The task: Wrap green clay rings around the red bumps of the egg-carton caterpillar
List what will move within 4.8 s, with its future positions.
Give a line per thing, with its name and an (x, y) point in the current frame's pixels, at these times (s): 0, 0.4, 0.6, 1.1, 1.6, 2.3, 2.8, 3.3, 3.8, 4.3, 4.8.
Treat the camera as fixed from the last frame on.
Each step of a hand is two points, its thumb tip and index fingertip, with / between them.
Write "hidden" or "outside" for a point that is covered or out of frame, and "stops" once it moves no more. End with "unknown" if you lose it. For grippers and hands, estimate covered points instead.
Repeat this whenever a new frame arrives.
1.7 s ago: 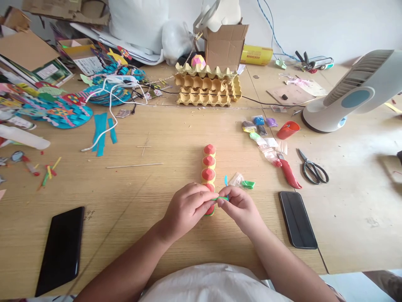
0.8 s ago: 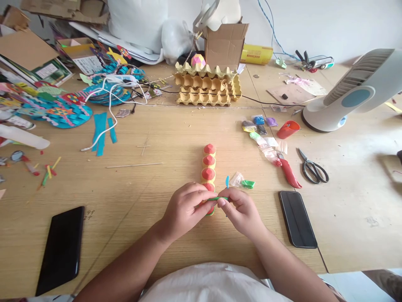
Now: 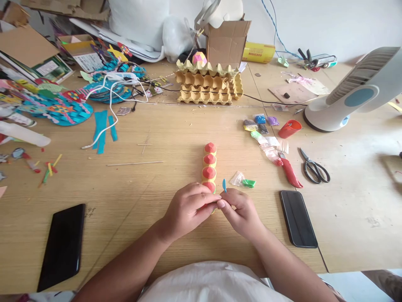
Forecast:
blue sculpting tool: (225, 188) (237, 186) (232, 189) (222, 184) (227, 183) (239, 189) (229, 184) (236, 187) (234, 184) (232, 186) (230, 187)
left hand: (216, 201)/(222, 199) (212, 200)/(216, 200) (210, 195)/(217, 192) (215, 199)/(219, 196) (211, 196)/(217, 193) (217, 202)/(220, 196) (216, 201)/(218, 195) (214, 199)/(216, 196) (212, 198)/(217, 195) (216, 201)/(220, 198) (218, 204)/(223, 198)
right hand: (217, 200)/(218, 214) (229, 187)/(225, 194) (231, 190)/(228, 187) (220, 195)/(216, 199) (224, 193)/(219, 198) (223, 199)/(218, 196) (224, 195)/(223, 197) (219, 200)/(218, 197) (220, 199)/(216, 190) (220, 201)/(218, 205) (219, 201)/(217, 206)

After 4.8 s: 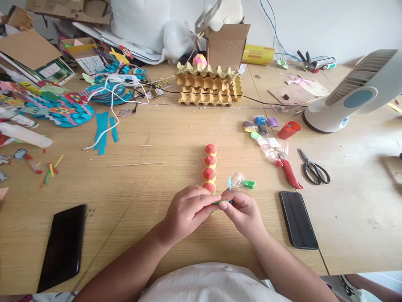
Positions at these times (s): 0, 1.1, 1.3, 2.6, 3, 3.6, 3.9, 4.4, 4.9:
left hand: (218, 205)/(223, 199) (216, 205)/(220, 201) (217, 208)/(219, 203) (214, 203)/(218, 199) (214, 203)/(217, 192) (213, 199)/(216, 194) (215, 202)/(218, 200) (215, 202)/(215, 202) (213, 200)/(216, 195)
right hand: (219, 202)/(217, 207) (220, 201)/(219, 210) (220, 201)/(220, 213) (220, 201)/(219, 204) (223, 194)/(223, 205) (218, 198)/(217, 199) (219, 197)/(222, 210) (219, 198)/(221, 211) (219, 198)/(217, 199)

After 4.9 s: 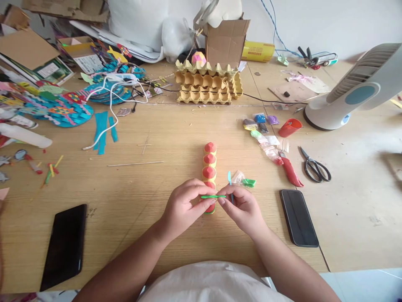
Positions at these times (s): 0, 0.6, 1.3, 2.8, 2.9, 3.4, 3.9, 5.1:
green clay strip: (213, 197) (219, 197) (213, 198) (212, 184) (211, 182) (210, 176) (210, 179) (209, 184)
blue sculpting tool: (231, 185) (231, 185) (231, 183) (235, 173) (232, 172) (227, 168) (227, 170) (227, 174)
left hand: (213, 198)/(216, 193) (210, 197)/(216, 195) (213, 202)/(214, 200) (209, 186)/(211, 182) (208, 185)/(207, 182) (204, 175)/(203, 172) (203, 177)/(204, 177) (207, 186)/(208, 184)
right hand: (219, 197)/(217, 198) (219, 199)/(216, 198) (220, 195)/(220, 203) (219, 182)/(222, 189) (216, 181)/(221, 186) (216, 175)/(216, 177) (216, 177)/(220, 183) (213, 187)/(214, 184)

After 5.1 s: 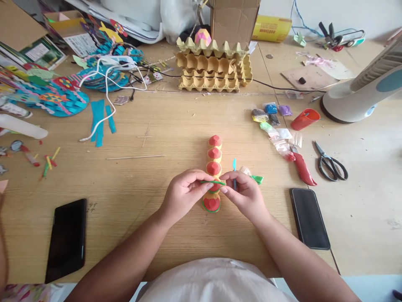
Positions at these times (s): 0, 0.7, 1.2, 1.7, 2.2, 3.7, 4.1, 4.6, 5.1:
blue sculpting tool: (235, 172) (232, 174) (231, 174) (230, 174) (229, 174) (232, 167) (231, 168) (232, 165) (233, 163)
left hand: (212, 184)/(214, 182) (215, 189)/(218, 188) (216, 189)/(218, 188) (215, 190)/(220, 186) (214, 189)/(218, 189) (206, 174)/(207, 172) stops
right hand: (219, 186)/(220, 182) (219, 187)/(219, 191) (218, 186)/(218, 191) (219, 186)/(217, 191) (218, 187)/(216, 191) (222, 176)/(219, 179) (222, 177)/(220, 180) (221, 175)/(224, 181) (224, 173)/(222, 176)

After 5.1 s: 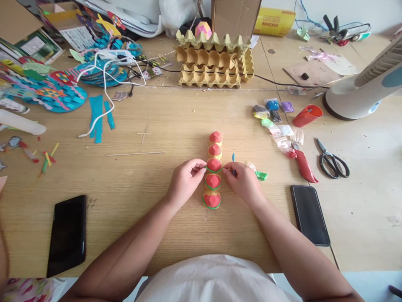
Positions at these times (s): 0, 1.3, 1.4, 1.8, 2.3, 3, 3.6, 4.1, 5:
blue sculpting tool: (234, 160) (236, 164) (235, 166) (232, 169) (231, 169) (233, 163) (229, 164) (238, 167) (239, 173)
left hand: (205, 169)/(207, 166) (200, 173)/(204, 173) (199, 174)/(204, 175) (198, 177)/(203, 177) (200, 177)/(201, 177) (203, 173)/(199, 172) (207, 172)/(202, 167) (208, 172)/(210, 168) (208, 172)/(211, 169)
right hand: (225, 170)/(222, 173) (229, 172)/(222, 167) (229, 175)/(221, 166) (226, 180)/(220, 170) (227, 181)/(221, 170) (225, 173)/(221, 175) (221, 175)/(222, 177) (237, 174)/(226, 166) (226, 171)/(227, 174)

